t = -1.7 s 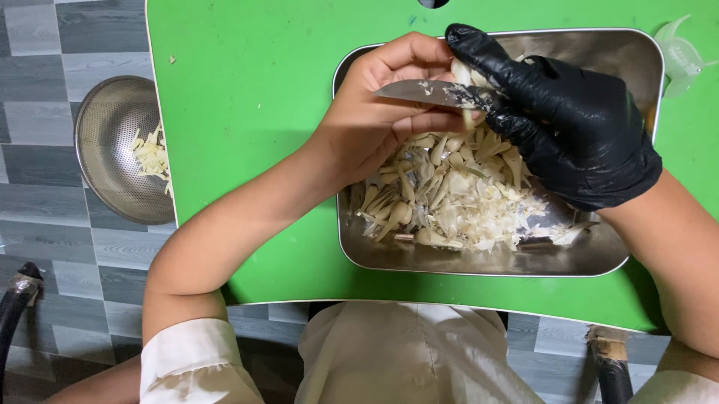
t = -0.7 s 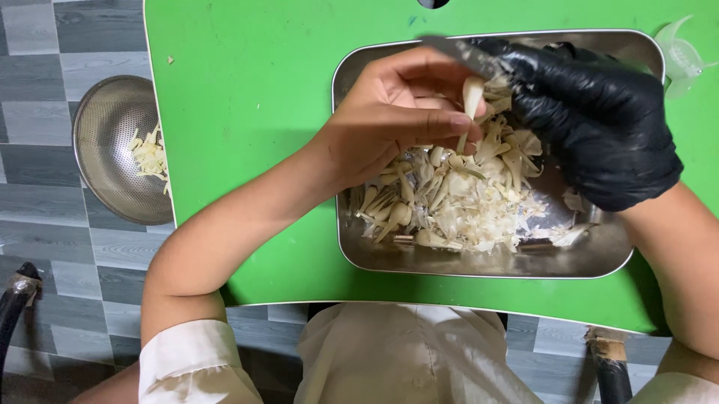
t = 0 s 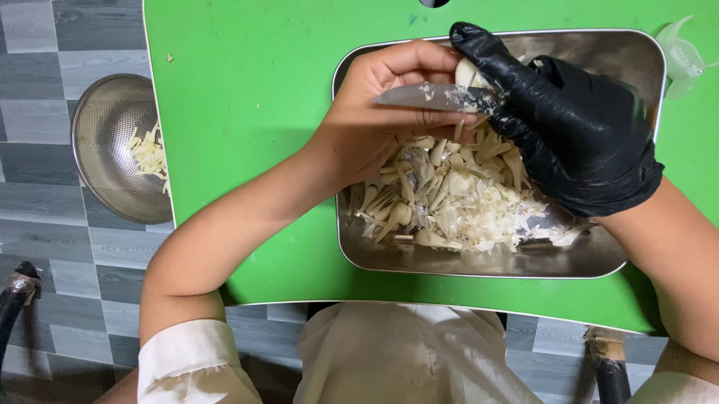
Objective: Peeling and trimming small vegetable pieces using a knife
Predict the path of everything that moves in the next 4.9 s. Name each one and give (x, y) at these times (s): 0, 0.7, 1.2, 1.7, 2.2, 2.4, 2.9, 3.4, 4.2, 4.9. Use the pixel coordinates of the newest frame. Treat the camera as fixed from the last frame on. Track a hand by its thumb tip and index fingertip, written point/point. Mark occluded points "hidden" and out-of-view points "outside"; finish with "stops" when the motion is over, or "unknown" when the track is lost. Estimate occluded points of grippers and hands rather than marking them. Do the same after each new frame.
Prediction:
small knife with yellow handle: (466, 100) (470, 108) (481, 80) (467, 99) (481, 73) (501, 51) (525, 65) (477, 86) (471, 95) (493, 98)
slender garlic clove: (464, 81) (469, 87) (466, 102) (467, 87) (470, 96) (468, 83) (464, 76) (461, 106) (466, 105) (471, 105)
left hand: (469, 122)/(467, 89) (462, 120)/(464, 76) (470, 126)/(470, 87) (464, 129)/(451, 93) (470, 118)/(474, 94) (465, 106)/(478, 80) (466, 99)/(475, 42) (461, 108)/(468, 75) (466, 116)/(469, 106) (472, 113)/(473, 104)
right hand: (511, 98)/(477, 47) (493, 114)/(480, 43) (509, 111)/(483, 56) (501, 104)/(471, 54) (506, 108)/(492, 60) (524, 92)/(514, 51) (530, 95)/(523, 18) (500, 110)/(479, 46) (502, 112)/(491, 70) (520, 135)/(504, 90)

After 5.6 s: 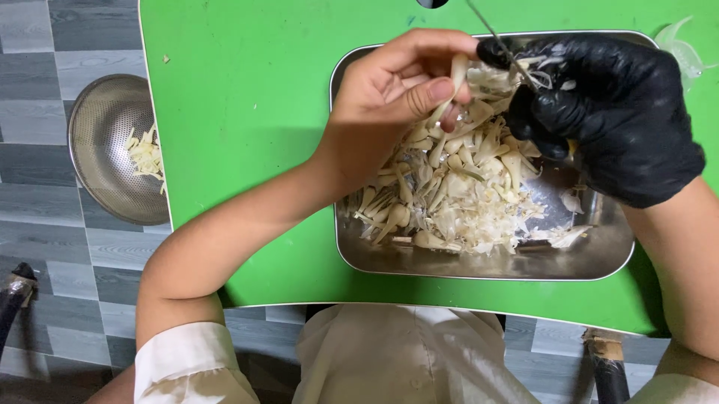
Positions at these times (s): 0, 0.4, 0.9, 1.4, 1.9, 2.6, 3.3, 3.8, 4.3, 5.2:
small knife with yellow handle: (519, 70) (464, 142) (459, 131) (476, 108) (449, 113) (506, 75) (548, 58) (547, 69) (459, 131) (461, 113)
slender garlic clove: (456, 81) (451, 82) (452, 88) (458, 84) (456, 65) (468, 107) (476, 91) (463, 96) (461, 88) (466, 96)
left hand: (455, 89)/(474, 53) (447, 79)/(462, 52) (452, 96)/(463, 65) (453, 108)/(465, 60) (458, 120)/(479, 55) (466, 144)/(485, 76) (466, 117)/(483, 63) (461, 102)/(484, 72) (454, 84)/(469, 77) (466, 125)/(458, 96)
right hand: (519, 104)/(526, 52) (484, 160)/(485, 34) (483, 145)/(466, 52) (491, 136)/(475, 46) (489, 138)/(466, 97) (521, 101)/(527, 72) (538, 97)/(546, 34) (547, 104)/(559, 11) (476, 142)/(467, 33) (484, 132)/(466, 61)

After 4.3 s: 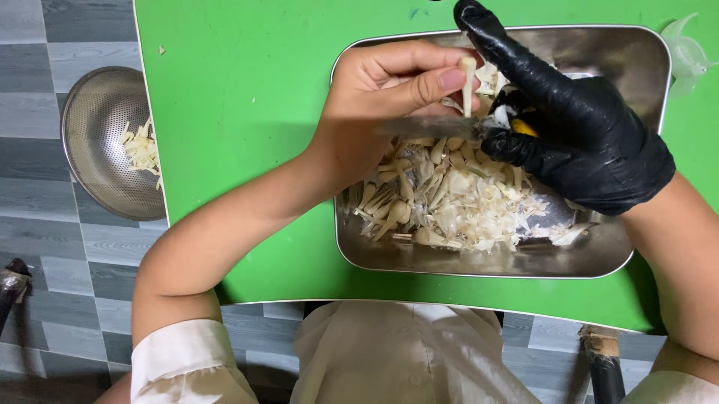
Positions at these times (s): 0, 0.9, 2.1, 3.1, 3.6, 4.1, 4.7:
small knife with yellow handle: (463, 128) (466, 110) (474, 93) (530, 54) (536, 60) (471, 108) (468, 106)
slender garlic clove: (467, 83) (472, 92) (471, 110) (474, 83) (493, 126) (478, 87) (472, 84)
left hand: (461, 79)/(476, 72) (471, 122)/(463, 92) (477, 127)/(472, 120) (466, 98)/(452, 80) (481, 134)/(480, 115) (469, 120)/(490, 71) (465, 118)/(483, 84)
right hand: (480, 139)/(474, 27) (490, 129)/(473, 56) (508, 119)/(486, 76) (532, 98)/(537, 13) (550, 89)/(533, 37) (494, 129)/(481, 41) (491, 122)/(478, 49)

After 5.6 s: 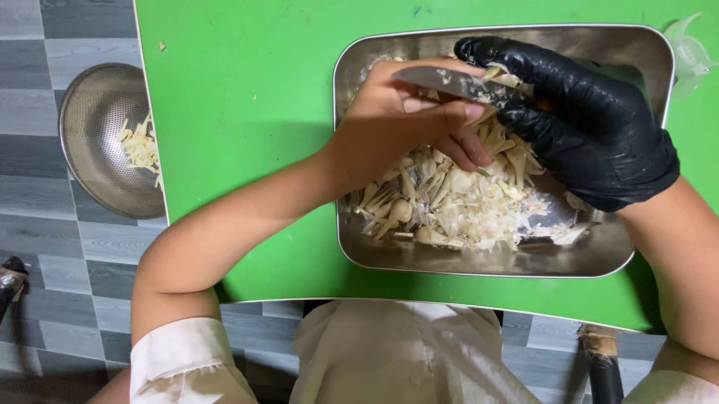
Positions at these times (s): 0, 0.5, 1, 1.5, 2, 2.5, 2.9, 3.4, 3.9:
small knife with yellow handle: (481, 90) (473, 104) (505, 63) (476, 94) (472, 104) (500, 77) (504, 63) (517, 69) (511, 62)
slender garlic clove: (485, 79) (478, 82) (484, 90) (480, 79) (474, 87) (468, 99) (474, 97) (472, 91) (485, 117)
left hand: (482, 117)/(487, 100) (472, 116)/(493, 67) (481, 115)/(503, 94) (465, 113)/(495, 65) (467, 114)/(494, 63) (470, 103)/(503, 75) (475, 102)/(500, 103) (470, 94)/(491, 91) (466, 139)/(455, 139)
right hand: (501, 108)/(484, 51) (494, 121)/(484, 41) (526, 96)/(514, 54) (507, 109)/(496, 42) (497, 114)/(489, 37) (516, 100)/(496, 44) (527, 98)/(512, 52) (527, 101)/(504, 30) (533, 100)/(521, 35)

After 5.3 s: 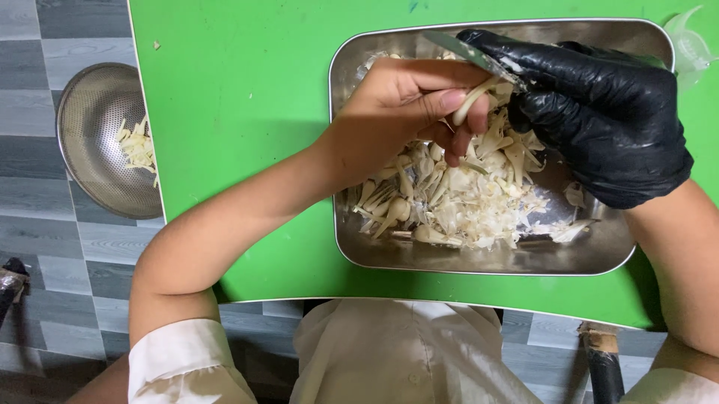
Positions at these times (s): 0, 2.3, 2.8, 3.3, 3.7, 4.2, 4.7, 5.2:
small knife with yellow handle: (500, 71) hidden hidden (475, 94) (464, 89) (467, 77) (470, 70) (471, 71)
slender garlic clove: (471, 99) (477, 86) (459, 80) hidden hidden hidden hidden hidden
plump garlic clove: (429, 236) (429, 236) (429, 236) (429, 236) (429, 236) (429, 236) (429, 236) (445, 210)
left hand: (468, 100)/(478, 133) (467, 97)/(479, 95) (469, 105)/(468, 60) unknown

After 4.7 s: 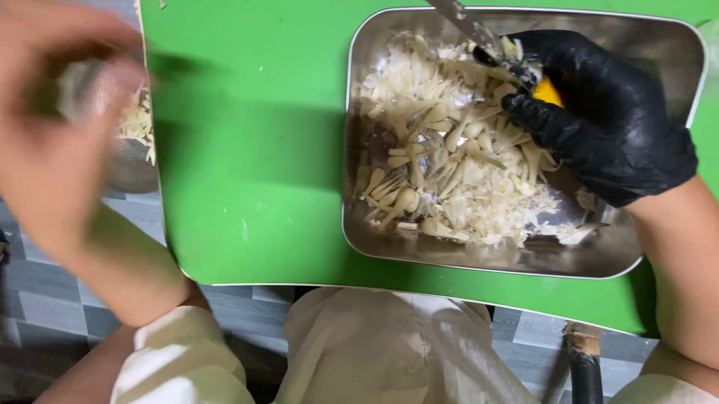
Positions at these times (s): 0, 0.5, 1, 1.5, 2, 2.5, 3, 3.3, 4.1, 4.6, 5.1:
small knife with yellow handle: (500, 52) (499, 53) (509, 41) (556, 71) (492, 105) (493, 92) (484, 109) (494, 94) (480, 112) stops
plump garlic clove: (438, 228) (460, 200) (498, 153) (510, 64) (490, 52) (493, 52) (488, 48) (490, 57) (486, 54) stops
left hand: (148, 66)/(135, 49) (431, 220)/(447, 221) (475, 170)/(498, 168) (507, 73)/(510, 33) (487, 54)/(480, 18) (482, 61)/(480, 27) (477, 52)/(476, 21) (477, 58)/(474, 27) (475, 54)/(475, 27) (474, 54)/(474, 26) (477, 55)/(473, 32)
right hand: (513, 105)/(511, 49) (521, 106)/(526, 43) (539, 96)/(525, 32) (557, 93)/outside (520, 128)/(514, 14) (527, 120)/(511, 15) (518, 130)/(510, 18) (521, 113)/(503, 18) (508, 128)/(504, 16) (515, 127)/(506, 20) (512, 125)/(501, 16)

